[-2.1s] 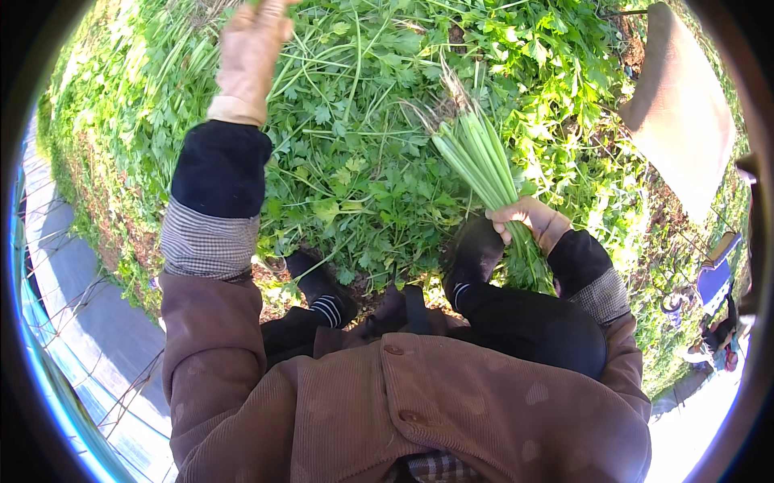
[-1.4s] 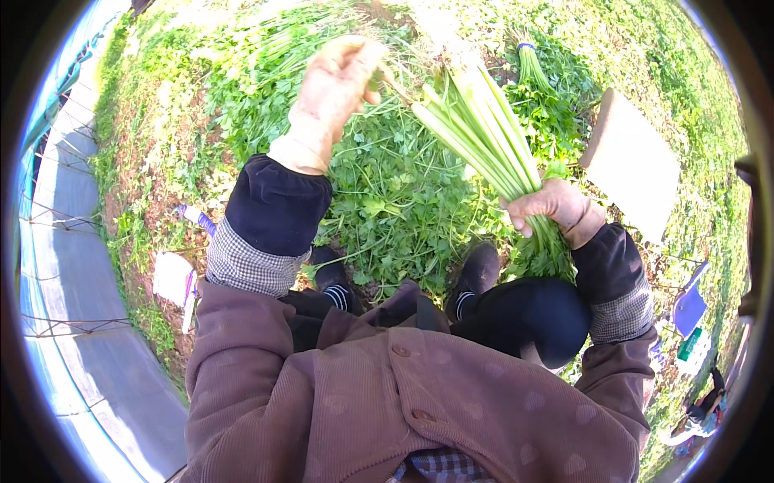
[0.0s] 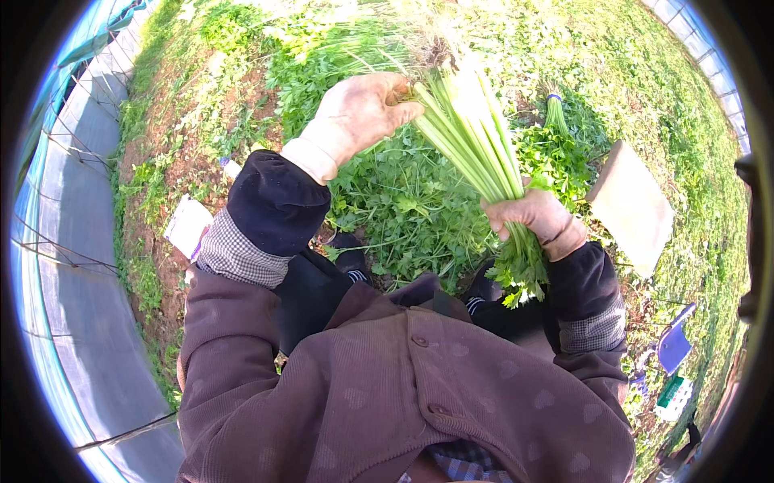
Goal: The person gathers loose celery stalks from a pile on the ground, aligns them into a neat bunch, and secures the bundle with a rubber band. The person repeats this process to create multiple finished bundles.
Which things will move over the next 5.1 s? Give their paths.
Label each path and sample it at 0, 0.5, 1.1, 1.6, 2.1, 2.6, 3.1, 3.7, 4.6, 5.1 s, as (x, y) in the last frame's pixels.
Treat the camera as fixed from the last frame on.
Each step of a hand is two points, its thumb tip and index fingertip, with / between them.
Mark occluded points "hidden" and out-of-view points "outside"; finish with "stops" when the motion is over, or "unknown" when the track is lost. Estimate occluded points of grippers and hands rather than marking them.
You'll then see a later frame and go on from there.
celery bunch with roots: (486, 163) (476, 174) (468, 140) (445, 164) (457, 170) (458, 170) (450, 175) (452, 180) (451, 188) (457, 186)
left hand: (416, 105)/(403, 96) (324, 46)/(330, 56) (394, 95)/(413, 111) (450, 137)/(458, 108) (473, 152)/(471, 120) (451, 114)/(464, 109) (444, 107)/(451, 114) (458, 129)/(465, 128) (454, 146)/(456, 133) (450, 127)/(446, 112)
right hand: (491, 215)/(486, 204) (481, 222)/(479, 218) (451, 172)/(451, 175) (458, 102)/(447, 90) (487, 93)/(478, 84) (479, 103)/(477, 87) (504, 91)/(500, 90) (469, 102)/(468, 94) (476, 96)/(470, 85) (457, 116)/(455, 99)

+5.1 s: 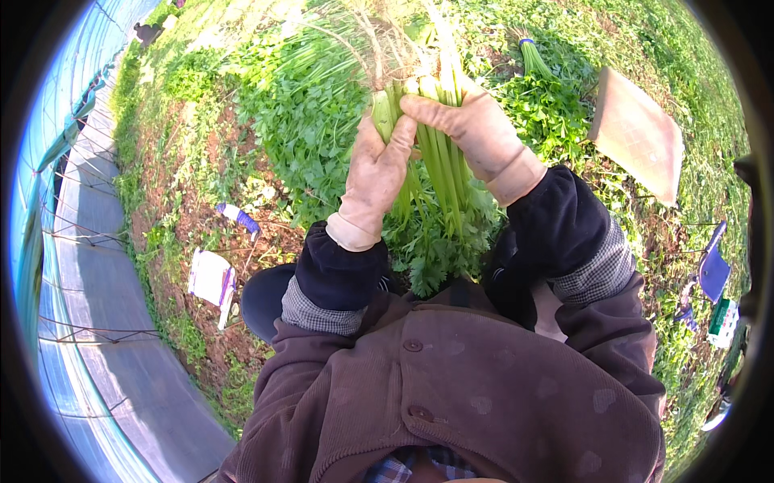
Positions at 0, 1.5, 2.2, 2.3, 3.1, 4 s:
celery bunch with roots: (435, 175) (421, 179) (443, 189) (443, 189) (471, 122) (440, 134)
left hand: (408, 116)/(402, 99) (430, 139)/(419, 111) (459, 170)/(463, 131) (462, 172)/(465, 131) (504, 167)/(504, 144) (448, 148)/(447, 109)
right hand: (408, 104)/(403, 85) (430, 86)/(412, 82) (409, 146)/(393, 120) (410, 147)/(393, 119) (522, 32)/(520, 11) (587, 32)/(561, 41)

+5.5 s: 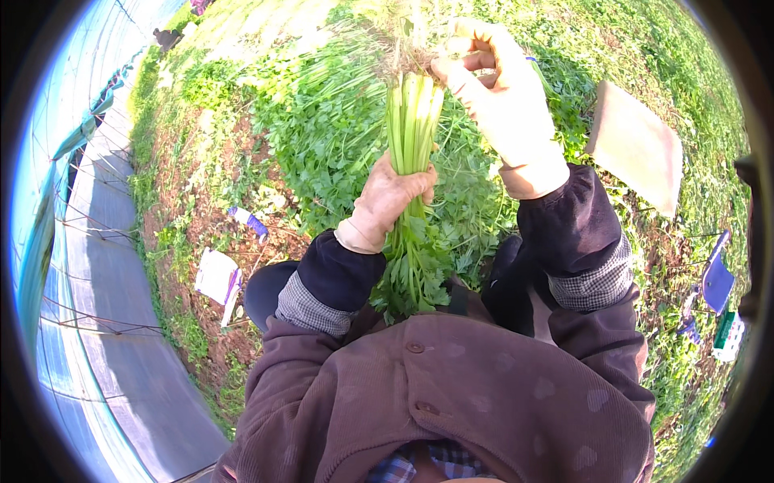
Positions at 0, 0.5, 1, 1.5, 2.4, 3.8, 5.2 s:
celery bunch with roots: (410, 169) (394, 175) (418, 191) (203, 170) hidden (234, 259) (234, 259)
celery bunch with roots: hidden hidden hidden hidden (369, 157) (388, 129) (430, 159)
left hand: (435, 180)/(434, 152) (421, 186)/(425, 155) (458, 194)/(468, 166) (227, 142)/(232, 144) (271, 180)/(268, 170) (385, 144)/(382, 133) (382, 110)/(388, 106)
right hand: (438, 72)/(453, 43) (517, 4)/outside (412, 111)/(403, 85) (246, 116)/(240, 82) (491, 171)/(481, 179) (392, 132)/(402, 128) (430, 149)/(422, 146)

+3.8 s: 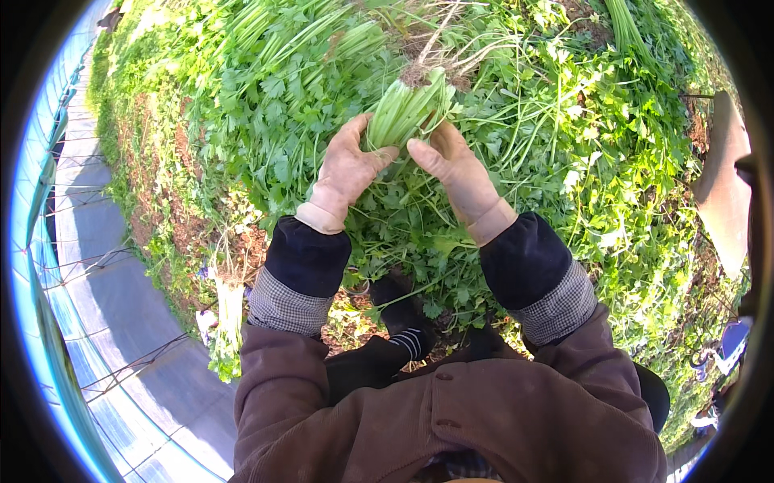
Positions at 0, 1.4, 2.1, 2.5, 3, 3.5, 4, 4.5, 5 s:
celery bunch with roots: (399, 123) (500, 257) (575, 436) (548, 356) (555, 249) (570, 248) (602, 365) (642, 435) (633, 434)
left hand: (396, 150)/(386, 122) (390, 149)/(396, 101) (559, 458)/(576, 283) (576, 384)/(588, 323) (491, 212)/(475, 200) (530, 242)/(527, 248) (417, 137)/(442, 128) (597, 287)/(599, 253) (298, 162)/(325, 136)
right hand: (411, 148)/(423, 111) (501, 230)/(478, 194) unknown

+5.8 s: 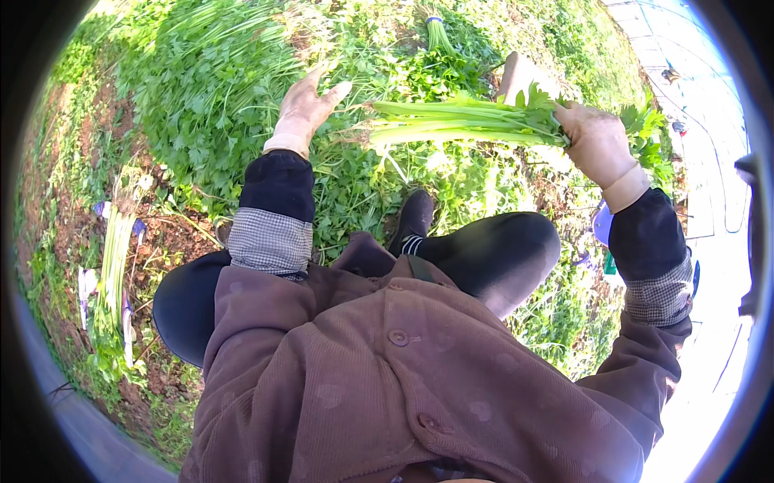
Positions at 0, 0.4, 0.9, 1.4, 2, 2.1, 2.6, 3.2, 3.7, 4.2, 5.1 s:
celery bunch with roots: (486, 123) (467, 119) (375, 104) (407, 155) (410, 152) (411, 150) (407, 158) (413, 150) (414, 148) (395, 160) (431, 145)
left hand: (345, 87)/(321, 69) (407, 69)/(412, 70) (102, 42)/(110, 47) (369, 148)/(354, 126) (345, 120)/(346, 125) (341, 119)/(341, 123) (387, 140)/(366, 131) (376, 136)/(367, 127) (365, 95)/(368, 100) (322, 63)/(311, 68) (378, 159)/(368, 175)
right hand: (567, 129)/(552, 116) (547, 118)/(520, 87) (454, 136)/(446, 106) (429, 183)/(425, 195) (430, 179)/(434, 186) (431, 178)/(431, 185) (425, 187)/(414, 186) (437, 171)/(428, 181) (436, 168)/(428, 179) (430, 191)/(415, 187) (440, 168)/(427, 176)

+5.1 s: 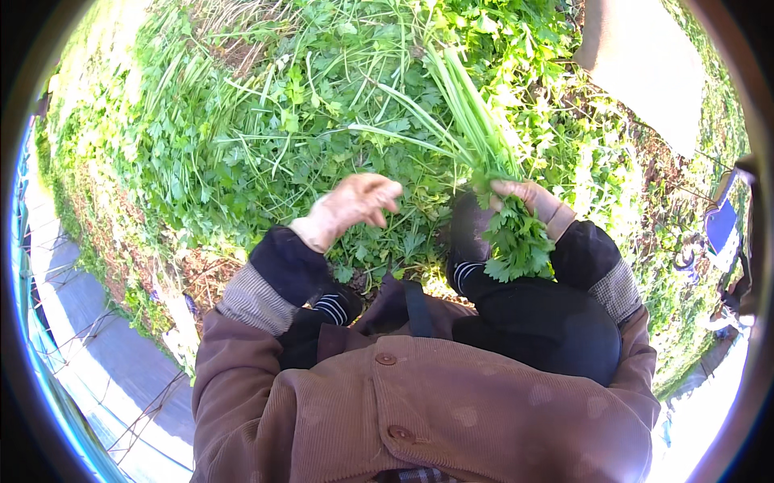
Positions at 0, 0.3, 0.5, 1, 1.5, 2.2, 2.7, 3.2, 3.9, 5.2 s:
celery bunch with roots: (480, 139) (460, 150) (456, 131) (451, 134) (443, 124) (452, 117) (465, 133) (359, 420) (197, 282) (266, 353)
left hand: (396, 186)/(397, 192) (419, 90)/(447, 92) (414, 73)/(428, 71) (312, 9)/(342, 9) (408, 73)/(382, 40) (344, 67)/(317, 39) (82, 108)/(132, 37) unknown
right hand: (496, 182)/(479, 189) (479, 220)/(467, 208) (517, 192)/(483, 145) (465, 179)/(462, 180) (444, 160)/(443, 160) (461, 179)/(457, 173) (497, 244)/(473, 213) (413, 456)/(409, 388) (248, 291)/(239, 230) (102, 420)/(59, 346)

